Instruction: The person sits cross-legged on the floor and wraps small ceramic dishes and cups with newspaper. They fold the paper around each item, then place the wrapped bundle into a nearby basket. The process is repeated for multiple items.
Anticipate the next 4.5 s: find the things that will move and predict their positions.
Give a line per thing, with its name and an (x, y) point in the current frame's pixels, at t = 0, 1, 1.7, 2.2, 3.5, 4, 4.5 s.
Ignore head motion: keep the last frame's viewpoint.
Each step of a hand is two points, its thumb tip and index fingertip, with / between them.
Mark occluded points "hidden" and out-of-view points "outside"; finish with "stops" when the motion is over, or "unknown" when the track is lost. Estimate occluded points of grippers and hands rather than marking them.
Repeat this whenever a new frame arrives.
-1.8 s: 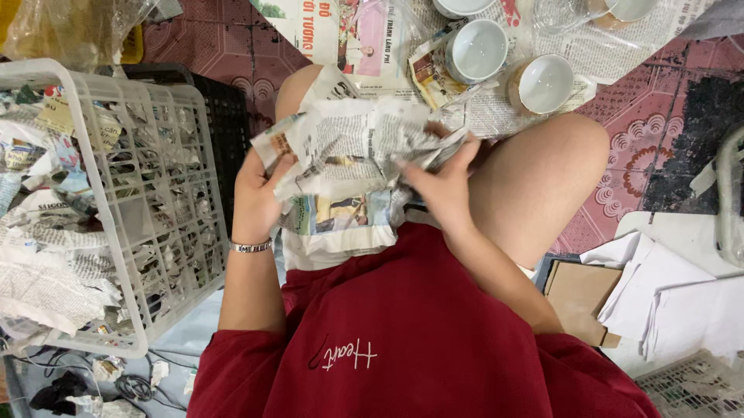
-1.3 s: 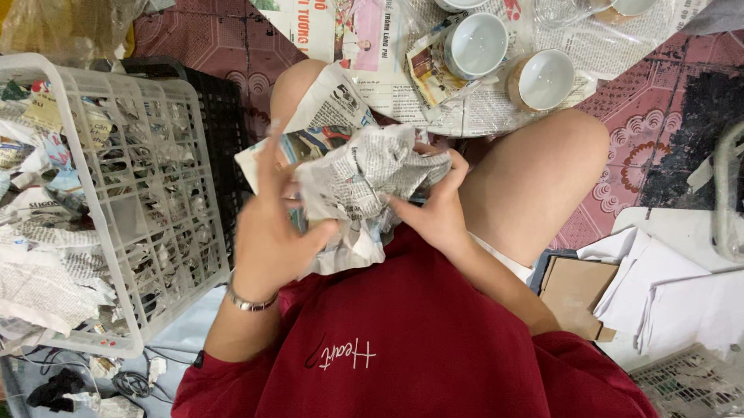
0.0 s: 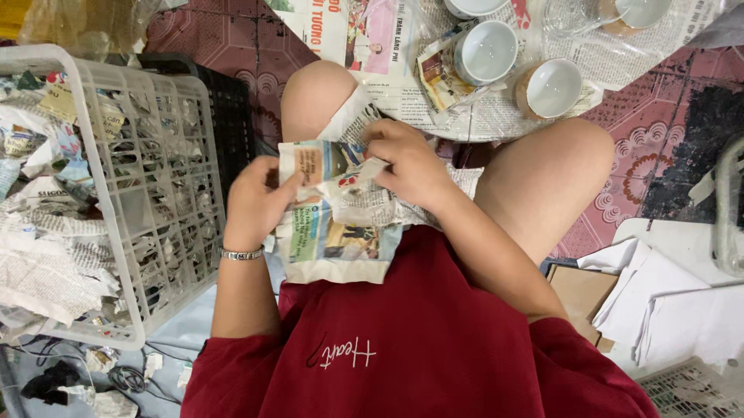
crumpled newspaper sheets: (343, 200) (330, 154) (345, 164) (351, 163) stops
left hand: (299, 177)/(284, 162) (271, 134)/(256, 139) (311, 217)/(308, 207) (282, 191)/(249, 144) (356, 175)/(320, 152) (322, 165)/(292, 119) (358, 187)/(349, 145)
right hand: (369, 174)/(369, 159) (528, 109)/(523, 90) (397, 139)/(409, 124) (397, 131)/(409, 120) (393, 130)/(401, 119) (377, 149)/(407, 105) (379, 149)/(399, 124)

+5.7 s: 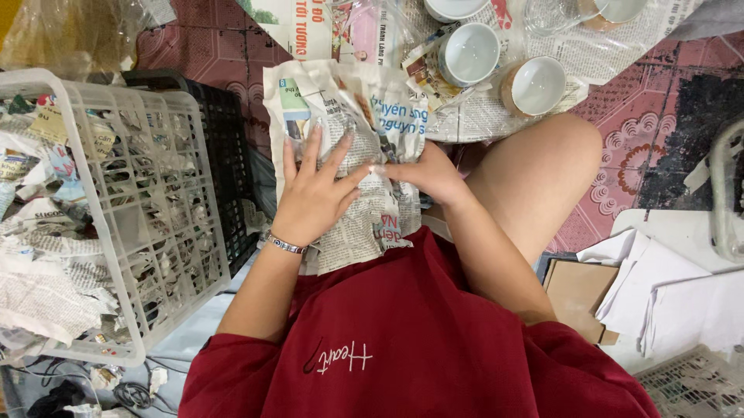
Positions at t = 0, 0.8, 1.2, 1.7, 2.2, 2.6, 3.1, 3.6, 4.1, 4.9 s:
crumpled newspaper sheets: (349, 163) (349, 164) (360, 213) (347, 203) (359, 202) (360, 205) (382, 126) (413, 204) (419, 172) (436, 138)
left hand: (358, 193)/(369, 165) (311, 186)/(299, 154) (306, 185)/(307, 179) (310, 191)/(302, 155) (350, 228)/(358, 172) (352, 228)/(352, 159) (359, 183)/(334, 122) (383, 185)/(392, 168) (380, 195)/(392, 167) (380, 172)/(384, 154)
right hand: (387, 170)/(386, 147) (390, 169)/(391, 147) (400, 191)/(391, 182) (385, 185)/(376, 175) (432, 187)/(395, 172) (379, 188)/(382, 166) (424, 167)/(424, 151) (446, 190)/(438, 171) (462, 170)/(462, 158) (463, 162)/(458, 144)

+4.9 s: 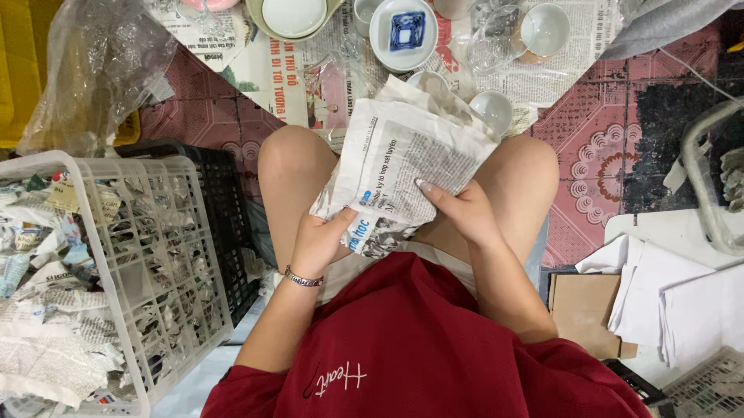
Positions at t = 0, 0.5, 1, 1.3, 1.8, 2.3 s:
crumpled newspaper sheets: (401, 172) (416, 178) (412, 197) (408, 226) (393, 207) (391, 201)
left hand: (355, 210)/(357, 193) (362, 216)/(358, 212) (356, 217)/(363, 207) (360, 217)/(374, 179) (358, 213)/(369, 168) (382, 223)/(374, 181)
right hand: (429, 189)/(423, 174) (442, 176)/(440, 164) (436, 201)/(434, 181) (433, 213)/(430, 206) (438, 243)/(432, 169) (422, 199)/(416, 189)

